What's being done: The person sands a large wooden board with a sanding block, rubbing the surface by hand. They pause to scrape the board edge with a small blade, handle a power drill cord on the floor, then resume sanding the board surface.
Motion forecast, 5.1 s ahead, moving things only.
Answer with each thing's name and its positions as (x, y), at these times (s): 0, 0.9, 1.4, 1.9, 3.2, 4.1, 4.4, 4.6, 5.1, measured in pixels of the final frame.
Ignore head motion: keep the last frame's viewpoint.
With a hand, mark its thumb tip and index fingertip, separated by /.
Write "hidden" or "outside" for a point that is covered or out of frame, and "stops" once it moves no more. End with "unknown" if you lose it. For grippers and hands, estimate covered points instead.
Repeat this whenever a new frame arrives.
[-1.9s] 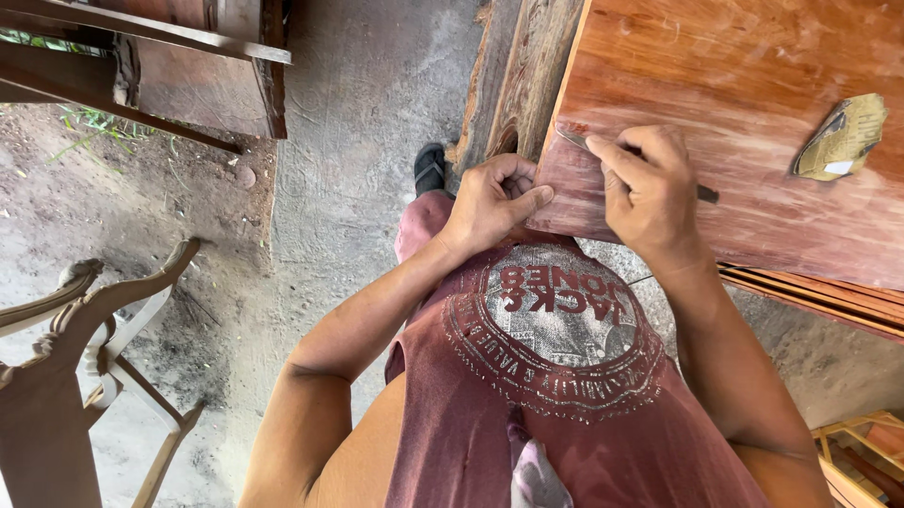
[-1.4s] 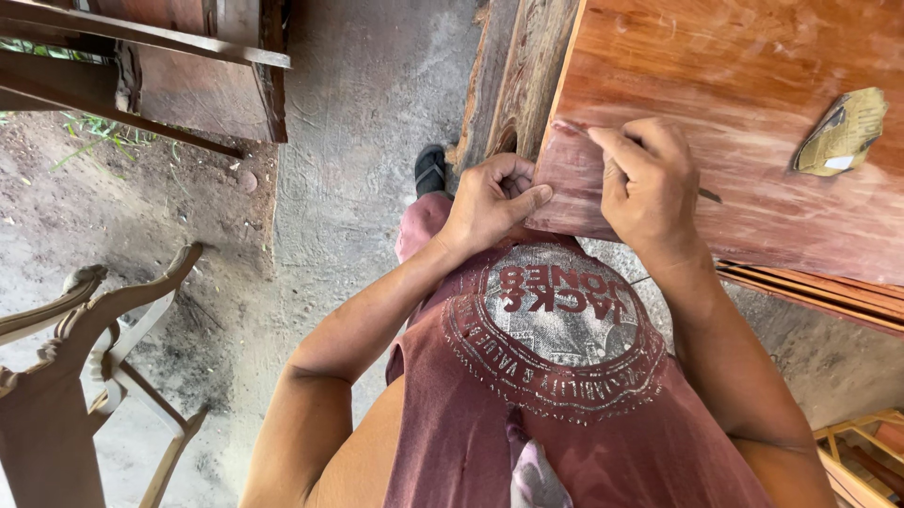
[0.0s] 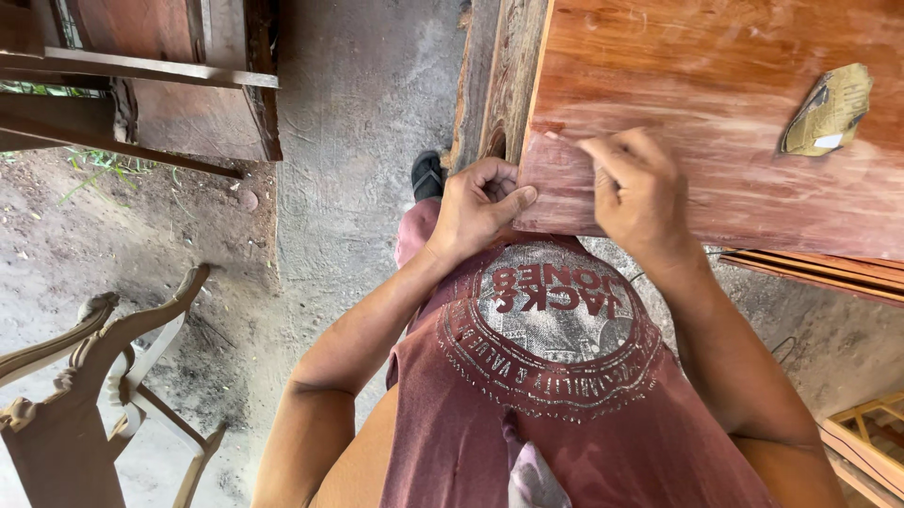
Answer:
small metal knife blade: (614, 159) (621, 162) (621, 160) (626, 166) (650, 90) (645, 24) outside (628, 19) (629, 17)
left hand: (532, 192)/(524, 184) (531, 192)/(522, 185) (530, 189)/(522, 184) (535, 190)/(526, 184) (557, 184)/(540, 180) stops
right hand: (600, 155)/(585, 135) (600, 151)/(585, 134) (602, 152)/(589, 133) (611, 149)/(597, 129) (612, 119)/(573, 107) (589, 115)/(584, 101) (587, 95)/(593, 88) (575, 122)/(586, 116) (570, 113)/(581, 106)

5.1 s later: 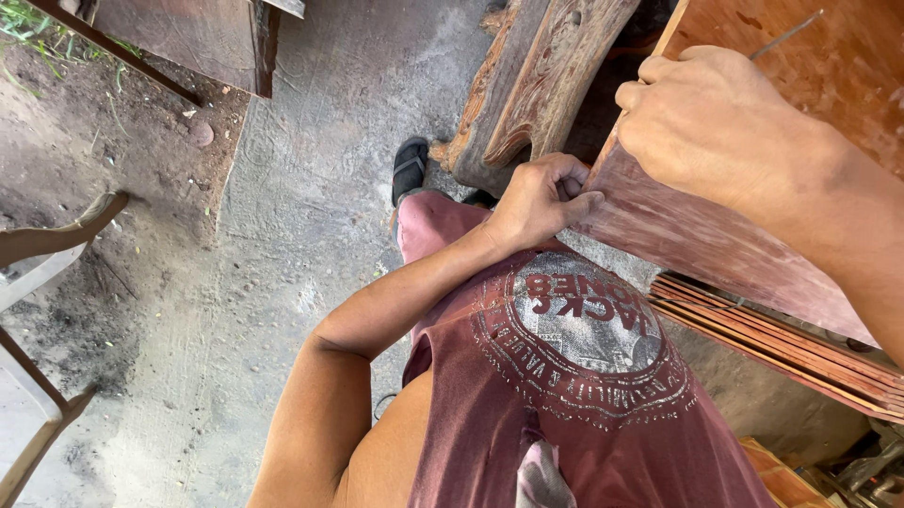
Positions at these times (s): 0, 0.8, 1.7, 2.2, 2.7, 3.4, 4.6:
small metal knife blade: (742, 62) (780, 90) (685, 185) (645, 296) (479, 483) (462, 502) hidden
left hand: (598, 201)/(583, 191) (597, 199)/(581, 191) (569, 193)/(560, 187) (495, 188)/(496, 189) (528, 398)/(527, 393) (543, 440)/(547, 438) (486, 430)/(490, 429)
right hand: (651, 134)/(660, 131) (669, 133)/(655, 126) (649, 156)/(639, 142) (636, 295)/(648, 281) (476, 485)/(484, 481) (458, 507)/(464, 501) (451, 444)/(460, 446)

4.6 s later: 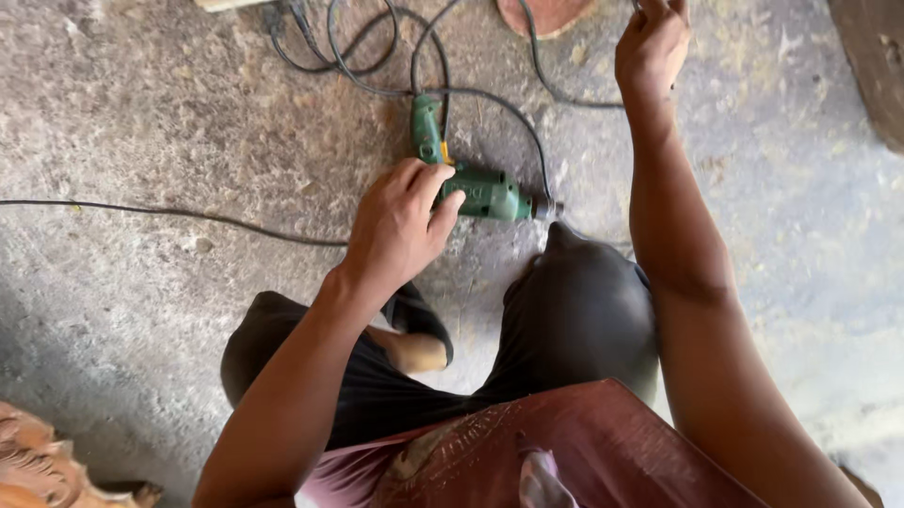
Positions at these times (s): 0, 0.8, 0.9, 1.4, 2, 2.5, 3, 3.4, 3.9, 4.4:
small metal knife blade: hidden outside outside outside (659, 13) (647, 13) (641, 39) (655, 75) (657, 80) (692, 74)
left hand: (464, 197)/(452, 172) (494, 186)/(482, 158) (496, 186)/(486, 158) (504, 185)/(495, 158) (509, 148)/(496, 117) (510, 150)/(498, 119) (522, 151)/(511, 120) (530, 146)/(520, 115) (592, 214)/(615, 180) (557, 164)/(535, 165)
right hand: outside outside outside (655, 6)/outside (656, 11)/outside (650, 29)/outside (642, 60)/(637, 20) (666, 101)/(651, 57) (660, 106)/(651, 55) (687, 65)/(678, 35)

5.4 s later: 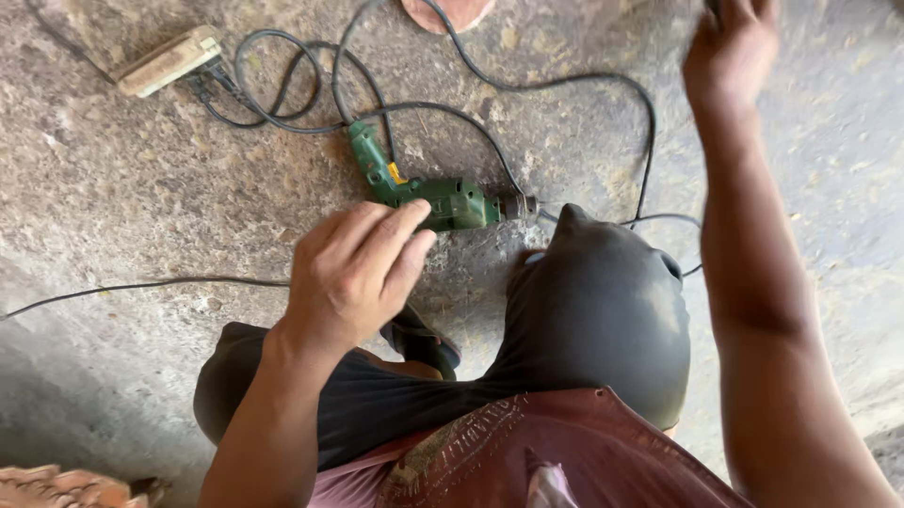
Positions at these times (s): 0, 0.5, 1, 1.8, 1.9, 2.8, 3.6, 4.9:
small metal knife blade: (713, 11) (743, 48) (713, 52) (659, 59) (639, 40) (632, 28) (751, 403) outside
left hand: (428, 234)/(421, 205) (413, 223)/(405, 195) (431, 204)/(425, 178) (436, 210)/(427, 181) (438, 209)/(428, 182) (419, 212)/(408, 186) outside outside
right hand: (713, 6)/outside (742, 44)/(742, 6) outside (663, 42)/(659, 43) (630, 25)/(642, 35) (606, 23)/(636, 57) (732, 410)/(749, 381) outside

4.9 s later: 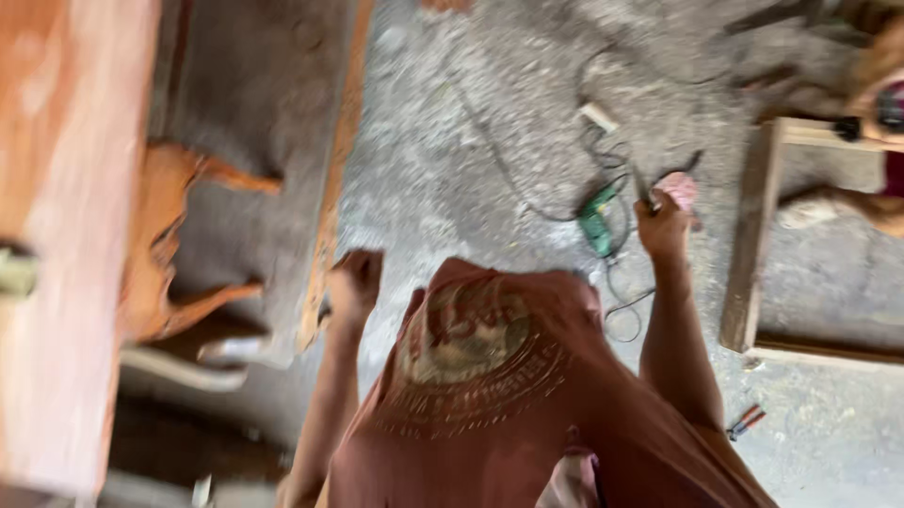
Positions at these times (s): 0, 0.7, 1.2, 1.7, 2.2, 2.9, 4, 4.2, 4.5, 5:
small metal knife blade: (646, 195) (366, 146) (287, 90) hidden hidden hidden hidden hidden hidden hidden
folded yellowish sandpaper: (14, 271) (14, 271) (14, 271) (40, 293) (109, 236) (36, 413) (86, 274) (36, 413) (22, 391) outside
left hand: (379, 252)/(373, 264) (300, 351)/(307, 356) (135, 299)/(116, 312) (97, 286)/(22, 314) (150, 268)/(115, 240) (84, 372)/(41, 385) (115, 274)/(84, 268) (89, 353)/(48, 358) (73, 353)/(28, 351) (38, 386)/outside
right hand: (631, 193)/(646, 181) (365, 151)/(364, 151) (265, 95)/(268, 93) outside unknown

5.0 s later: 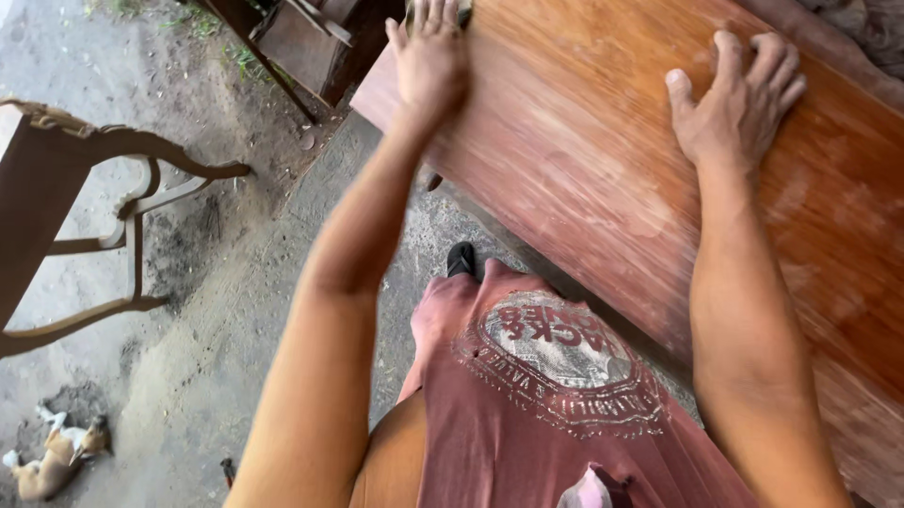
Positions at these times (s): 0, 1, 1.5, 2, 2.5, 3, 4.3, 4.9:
folded yellowish sandpaper: (441, 11) (629, 76) outside (601, 63) (447, 20) (577, 174) (575, 184) (694, 229)
left hand: (489, 58)/(501, 9) (601, 88)/(627, 50) (521, 25)/outside (556, 75)/(570, 33) (467, 58)/(476, 12) (546, 204)/(573, 168) (641, 101)/(647, 29) (637, 99)/(649, 31)
right hand: (684, 91)/(722, 53) (681, 95)/(722, 56) (681, 98)/(722, 59) (685, 98)/(721, 58) (683, 92)/(722, 54) (696, 100)/(728, 63) (592, 234)/(596, 206) (690, 266)/(717, 241)

